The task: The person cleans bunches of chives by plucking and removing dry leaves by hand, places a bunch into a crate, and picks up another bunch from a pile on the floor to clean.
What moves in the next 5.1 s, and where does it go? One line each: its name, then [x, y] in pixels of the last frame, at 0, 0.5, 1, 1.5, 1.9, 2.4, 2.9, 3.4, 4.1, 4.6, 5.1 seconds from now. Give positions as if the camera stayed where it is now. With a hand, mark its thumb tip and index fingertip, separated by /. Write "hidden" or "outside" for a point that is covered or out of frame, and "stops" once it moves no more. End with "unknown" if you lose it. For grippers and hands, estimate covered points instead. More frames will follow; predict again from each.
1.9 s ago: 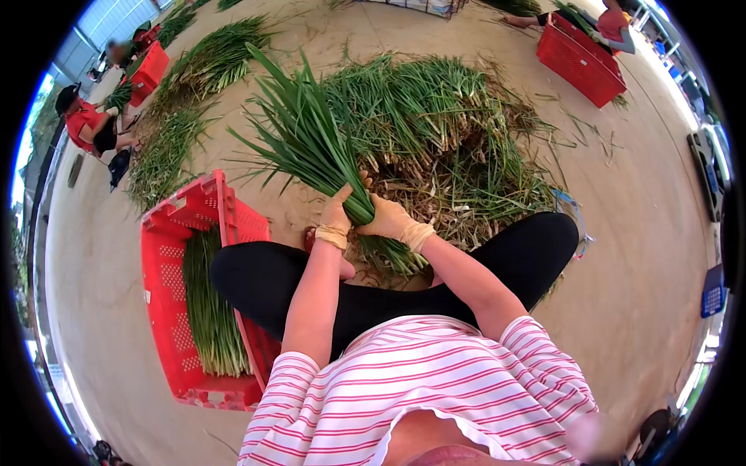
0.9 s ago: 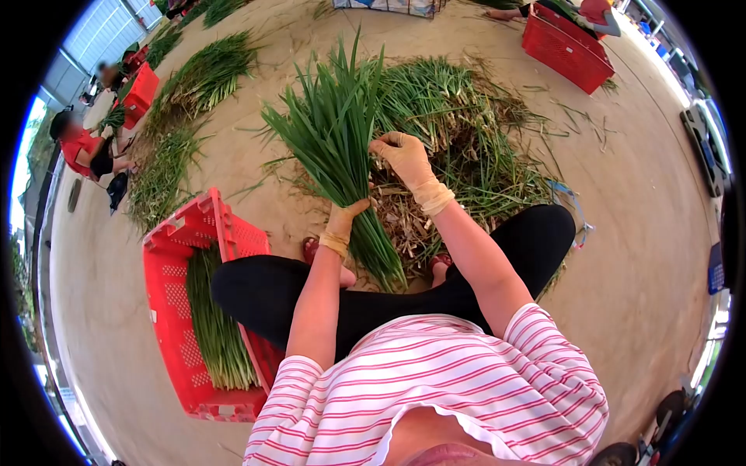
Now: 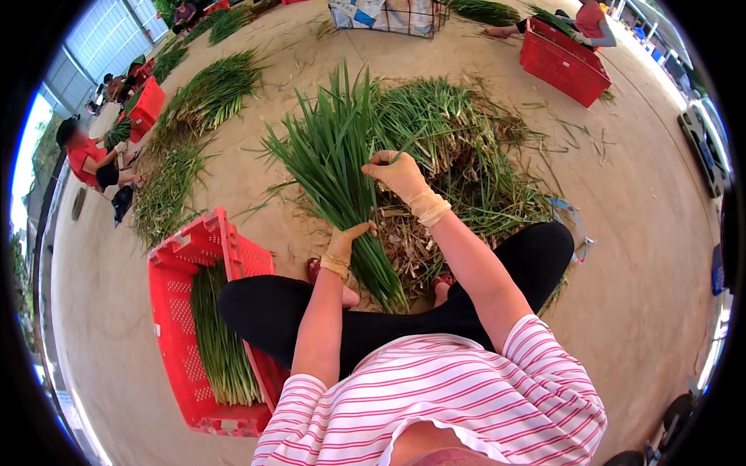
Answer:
bunch of green chives: [345, 196] [346, 198] [354, 198] [344, 199] [359, 202] [359, 206] [364, 208] [360, 209] [366, 206] [383, 207] [382, 203]
left hand: [368, 224]/[370, 217] [370, 229]/[373, 215] [369, 234]/[376, 216] [366, 221]/[366, 207] [377, 233]/[381, 214] [379, 230]/[375, 213] [383, 234]/[382, 216] [381, 228]/[376, 212] [383, 229]/[378, 212] [399, 241]/[394, 223] [398, 240]/[393, 226]
right hand: [364, 172]/[371, 173] [371, 161]/[371, 161] [395, 149]/[386, 155] [378, 248]/[376, 219] [371, 264]/[372, 255] [364, 185]/[365, 176] [357, 192]/[361, 181] [372, 199]/[377, 196] [404, 186]/[405, 167] [431, 153]/[433, 160] [437, 146]/[434, 150]

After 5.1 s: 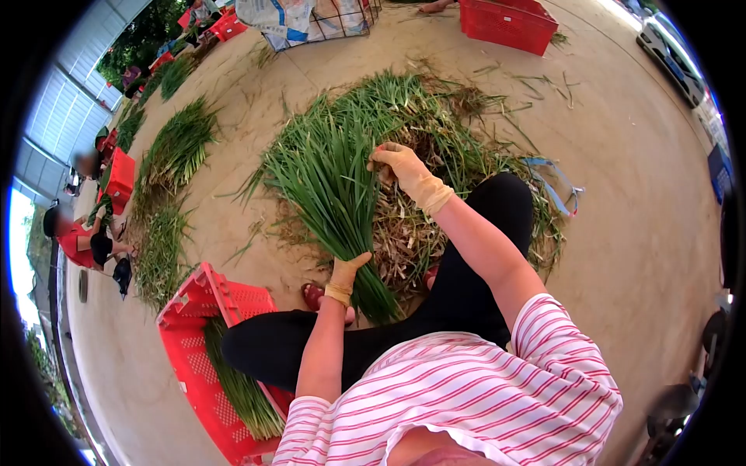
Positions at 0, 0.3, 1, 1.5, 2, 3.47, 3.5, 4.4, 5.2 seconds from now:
right hand: [374, 151]/[372, 155] [396, 132]/[392, 138] [380, 152]/[382, 153] [392, 139]/[376, 150] [376, 153]/[376, 148] [372, 163]/[370, 163] [373, 162]/[370, 162] [376, 165]/[372, 166] [389, 152]/[385, 154]

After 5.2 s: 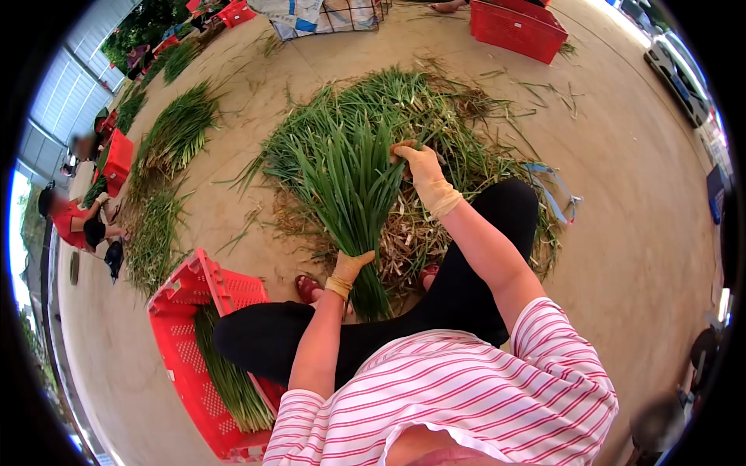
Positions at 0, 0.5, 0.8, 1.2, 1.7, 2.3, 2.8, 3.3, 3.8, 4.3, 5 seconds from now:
bunch of green chives: [354, 219] [357, 220] [356, 218] [357, 220] [359, 222] [364, 224] [365, 226] [365, 220] [367, 224] stops
left hand: [373, 252]/[368, 237] [376, 253]/[369, 236] [376, 253]/[372, 237] [376, 254]/[373, 238] [377, 253]/[369, 235] [378, 253]/[374, 237] [380, 255]/[375, 239] [381, 257]/[375, 240] [382, 258]/[377, 241] stops
right hand: [397, 147]/[393, 149] [392, 150]/[393, 151] [397, 147]/[397, 151] [391, 149]/[397, 142] [405, 129]/[396, 135] [404, 134]/[403, 139] [394, 142]/[395, 148] [406, 133]/[398, 135] [402, 138]/[399, 140] [397, 136]/[395, 127] [409, 112]/[409, 110]

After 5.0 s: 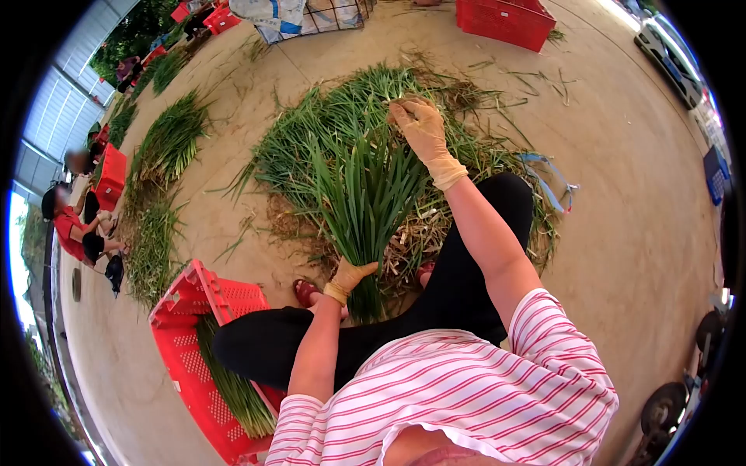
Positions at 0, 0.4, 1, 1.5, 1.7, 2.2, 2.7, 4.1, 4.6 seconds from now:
right hand: [392, 110]/[393, 109] [388, 118]/[380, 124] [409, 104]/[401, 110] [380, 147]/[370, 139] [392, 123]/[390, 124] [385, 146]/[379, 140] [377, 139]/[379, 138] [342, 192]/[340, 185] [345, 155]/[346, 147]

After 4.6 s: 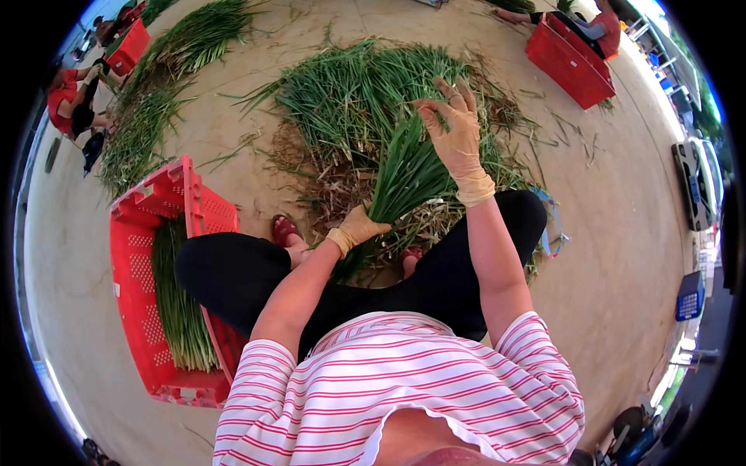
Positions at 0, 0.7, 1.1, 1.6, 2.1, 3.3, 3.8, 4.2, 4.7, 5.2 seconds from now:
bunch of green chives: [393, 193] [389, 185] [320, 167] [335, 169] [331, 160] [350, 163] [249, 254] [242, 275] [246, 273] [248, 267]
left hand: [390, 227]/[385, 211] [386, 218]/[380, 205] [340, 164]/[338, 167] [333, 169]/[340, 173] [322, 154]/[336, 154] [346, 279]/[357, 251] [262, 364]/[262, 346] [273, 377]/[271, 366] [271, 376]/[268, 361] [271, 371]/[269, 357]
right hand: [420, 111]/[421, 104] [494, 98]/[500, 97] [341, 232]/[355, 194] [355, 186]/[350, 193] [339, 197]/[343, 184] [351, 183]/[338, 174] [299, 278]/[293, 273] [305, 237]/[299, 225] [302, 233]/[303, 233] [289, 202]/[292, 192]

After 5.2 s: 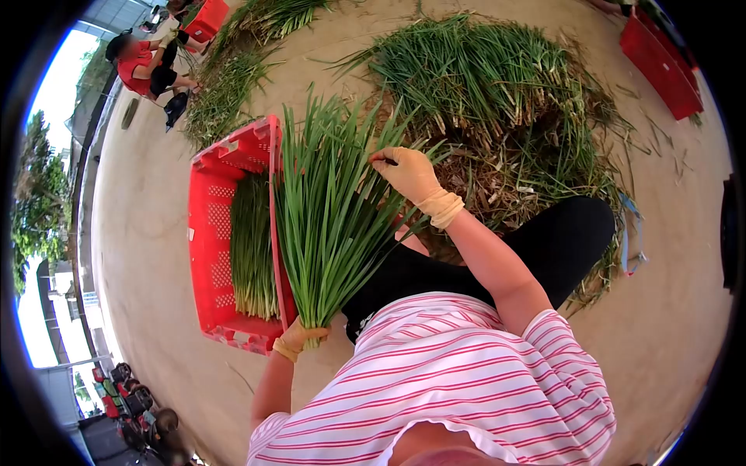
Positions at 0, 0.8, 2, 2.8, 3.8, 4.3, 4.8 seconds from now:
right hand: [375, 169]/[379, 159] [360, 155]/[364, 165] [454, 120]/[443, 117] [365, 174]/[365, 175] [469, 118]/[451, 117] [393, 147]/[393, 152] [432, 106]/[421, 116]

